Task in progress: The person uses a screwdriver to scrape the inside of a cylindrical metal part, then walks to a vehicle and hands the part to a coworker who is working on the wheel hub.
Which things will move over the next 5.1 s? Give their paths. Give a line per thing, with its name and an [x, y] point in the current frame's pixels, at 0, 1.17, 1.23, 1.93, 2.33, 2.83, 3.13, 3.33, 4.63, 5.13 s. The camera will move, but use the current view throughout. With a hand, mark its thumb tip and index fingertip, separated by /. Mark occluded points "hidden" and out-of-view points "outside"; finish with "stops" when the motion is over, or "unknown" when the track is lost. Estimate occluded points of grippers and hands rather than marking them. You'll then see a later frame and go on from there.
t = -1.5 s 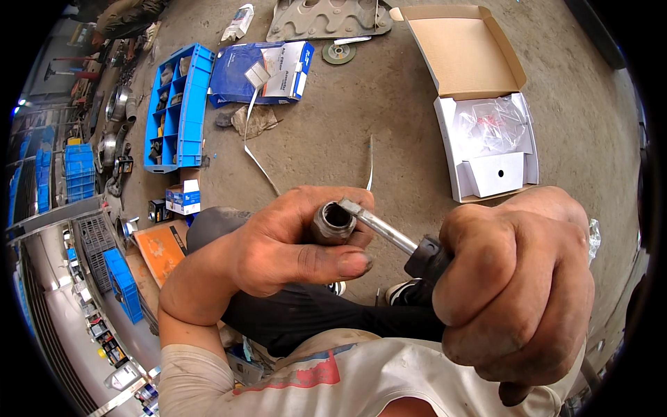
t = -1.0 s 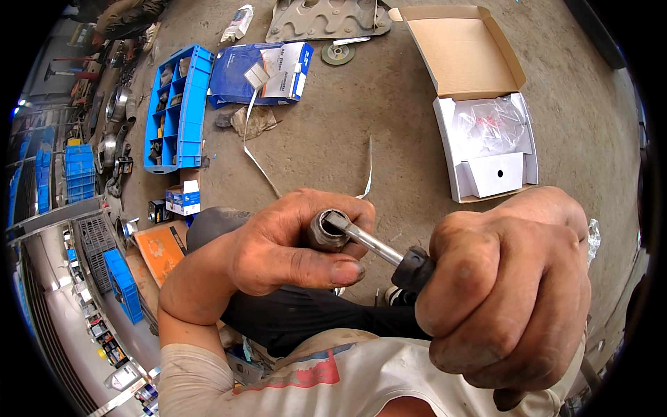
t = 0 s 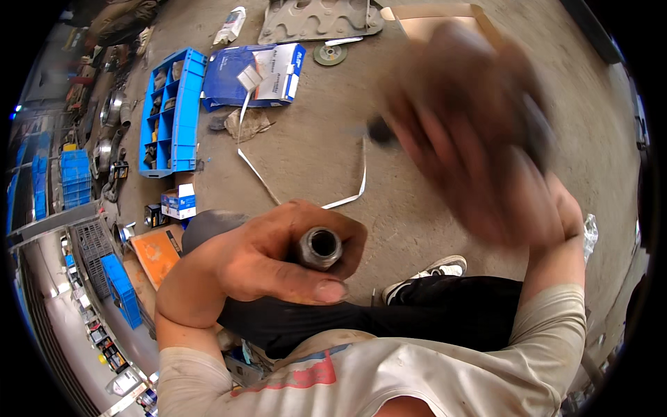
threaded cylindrical metal part: [319, 248] [312, 193] [310, 187] [258, 163] [268, 162] [269, 169] [263, 171] [265, 172] [281, 237] [284, 231]
black-handled flathead screwdriver: [401, 130] [388, 63] [395, 57] [452, 115] [413, 201] [402, 190] [398, 188] [394, 188] [418, 162] [430, 181]
left hand: [343, 294]/[321, 280] [353, 207]/[325, 209] [350, 199]/[326, 204] [305, 163]/[286, 169] [316, 164]/[294, 164] [314, 173]/[295, 161] [312, 176]/[290, 157] [317, 179]/[294, 157] [326, 284]/[317, 253] [327, 277]/[313, 236]
right hand: [475, 112]/[412, 95] [377, 43]/[384, 54] [377, 21]/[384, 37] [515, 141]/[487, 43] [489, 294]/[478, 155] [464, 307]/[462, 174] [471, 274]/[463, 168] [466, 265]/[455, 166] [575, 91]/[472, 88] [620, 131]/[513, 115]

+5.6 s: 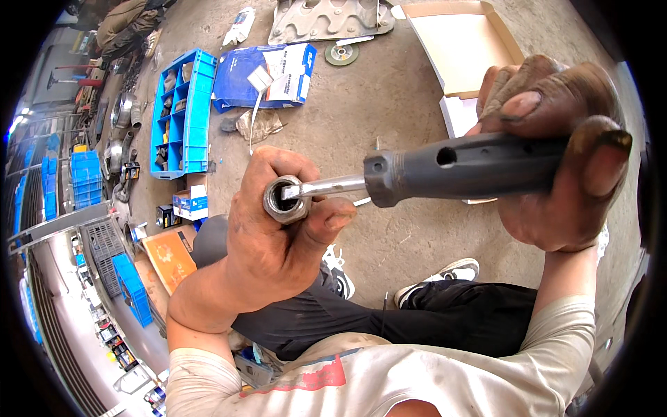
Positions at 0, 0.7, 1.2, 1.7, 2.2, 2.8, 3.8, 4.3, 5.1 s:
threaded cylindrical metal part: [287, 200] [290, 192] [298, 212] [308, 271] [307, 280] [294, 236] [263, 150] [285, 142] [286, 199]
black-handled flathead screwdriver: [438, 172] [427, 168] [432, 176] [430, 206] [437, 221] [447, 236] [380, 184] [399, 177] [417, 156]
left hand: [346, 213]/[310, 183] [348, 197]/[311, 171] [356, 227]/[327, 199] [363, 306]/[341, 263] [356, 319]/[340, 276] [353, 257]/[327, 231] [307, 144]/[286, 142] [330, 141]/[306, 135] [334, 214]/[323, 196]
right hand: [631, 212]/[506, 123] [548, 218]/[480, 129] [591, 151]/[498, 120] [590, 144]/[494, 132] [615, 157]/[512, 137] [580, 319]/[524, 198] [400, 265]/[422, 157] [368, 206]/[426, 128] [425, 122]/[458, 79]

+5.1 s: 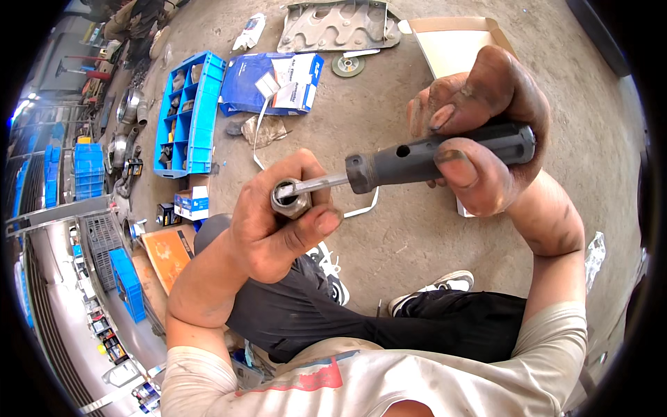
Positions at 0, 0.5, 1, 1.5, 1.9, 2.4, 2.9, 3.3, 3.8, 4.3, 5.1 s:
threaded cylindrical metal part: [291, 198] [278, 166] [272, 143] [272, 166] [279, 193] [302, 208] [301, 195] [291, 202] [296, 223] [299, 212] [297, 187]
black-handled flathead screwdriver: [409, 163] [389, 181] [351, 195] [384, 189] [382, 177] [436, 112] [440, 216] [422, 212] [425, 214] [446, 143] [445, 100]
left hand: [333, 214]/[324, 198] [318, 168]/[303, 163] [304, 141]/[284, 137] [312, 173]/[298, 163] [323, 221]/[321, 197] [339, 238]/[331, 228] [339, 204]/[325, 202] [334, 210]/[325, 203] [336, 253]/[332, 238] [344, 247]/[321, 232] [298, 222]/[328, 201]
right hand: [416, 134]/[447, 96] [407, 194]/[441, 151] [341, 232]/[387, 185] [400, 200]/[437, 162] [395, 197]/[431, 155] [497, 167]/[495, 92] [497, 284]/[504, 185] [461, 291]/[485, 204] [461, 266]/[492, 184] [594, 149]/[491, 102] outside/[493, 59]

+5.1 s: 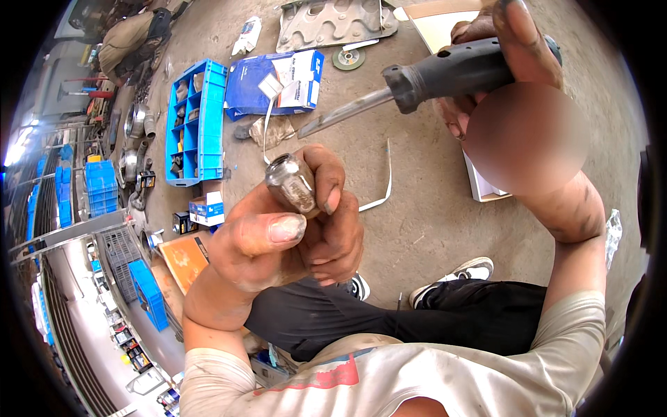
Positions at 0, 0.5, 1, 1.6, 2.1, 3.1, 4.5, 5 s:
threaded cylindrical metal part: [292, 185] [326, 192] [320, 196] [306, 202] [306, 191] [296, 196] [302, 204] [303, 210]
black-handled flathead screwdriver: [436, 78] [446, 76] [451, 96] [443, 149] [436, 152] [432, 144] [403, 125] [424, 64]
left hand: [294, 220]/[327, 196] [359, 225]/[335, 171] [358, 224]/[325, 179] [347, 209]/[314, 175] [348, 214]/[323, 166] [347, 210]/[306, 171] [354, 229]/[326, 187] [346, 253]/[334, 202]

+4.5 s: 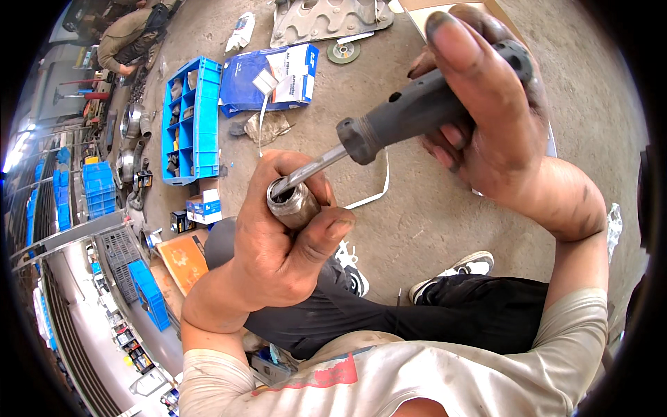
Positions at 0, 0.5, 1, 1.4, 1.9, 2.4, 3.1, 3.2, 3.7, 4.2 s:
threaded cylindrical metal part: [293, 203] [292, 210] [296, 214] [305, 218] [288, 211] [296, 213] [300, 223] [302, 229] [285, 233] [298, 220]
black-handled flathead screwdriver: [399, 117] [420, 51] [410, 48] [385, 52] [393, 38] [435, 112] [420, 153] [423, 117] [426, 75] [452, 131]
left hand: [348, 229]/[318, 184] [337, 256]/[326, 201] [360, 248]/[318, 201] [367, 230]/[322, 197] [343, 241]/[316, 189] [347, 229]/[314, 190] [351, 236]/[323, 207] [349, 253]/[330, 204] [347, 263]/[306, 219] [346, 256]/[329, 211]
right hand: [456, 20]/[439, 68] outside/[477, 26] outside/[455, 27] outside/[411, 33] outside/[428, 12] [454, 41]/outside [450, 90]/outside [445, 73]/outside outside [535, 88]/[489, 54]

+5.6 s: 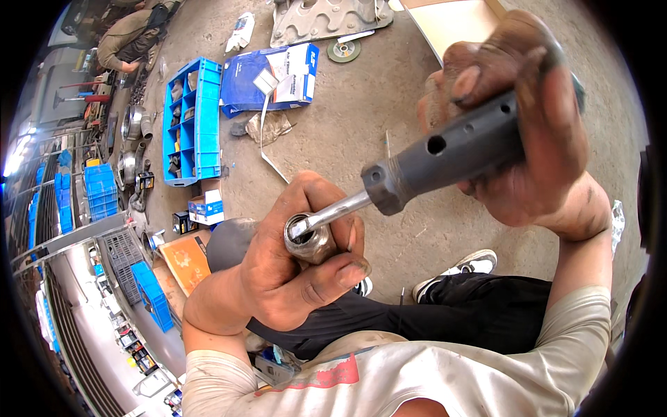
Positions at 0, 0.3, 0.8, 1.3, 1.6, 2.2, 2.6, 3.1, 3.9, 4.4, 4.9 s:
threaded cylindrical metal part: [310, 239] [305, 246] [317, 237] [314, 234] [314, 235] [300, 241] [307, 244] [326, 224] [328, 215] [327, 211] [319, 197]
black-handled flathead screwdriver: [436, 160] [417, 111] [453, 136] [443, 156] [440, 153] [429, 125] [422, 76] [363, 72] [390, 182] stops
left hand: [358, 275]/[343, 228] [349, 285]/[339, 241] [365, 264]/[344, 219] [364, 256]/[341, 216] [362, 264]/[347, 220] [340, 283]/[339, 226] [348, 275]/[344, 234] [377, 245]/[345, 208] [356, 212]/[318, 191] [368, 223]/[325, 192] [357, 233]/[335, 198]
right hand: [556, 54]/[462, 77] [526, 11]/[454, 43] [569, 41]/[472, 46] [587, 78]/[478, 76] [580, 85]/[473, 91] outside/[465, 44] outside/[460, 10] [364, 76]/[369, 72] [402, 189]/[398, 179] [410, 189]/[403, 178] [393, 208]/[391, 195]

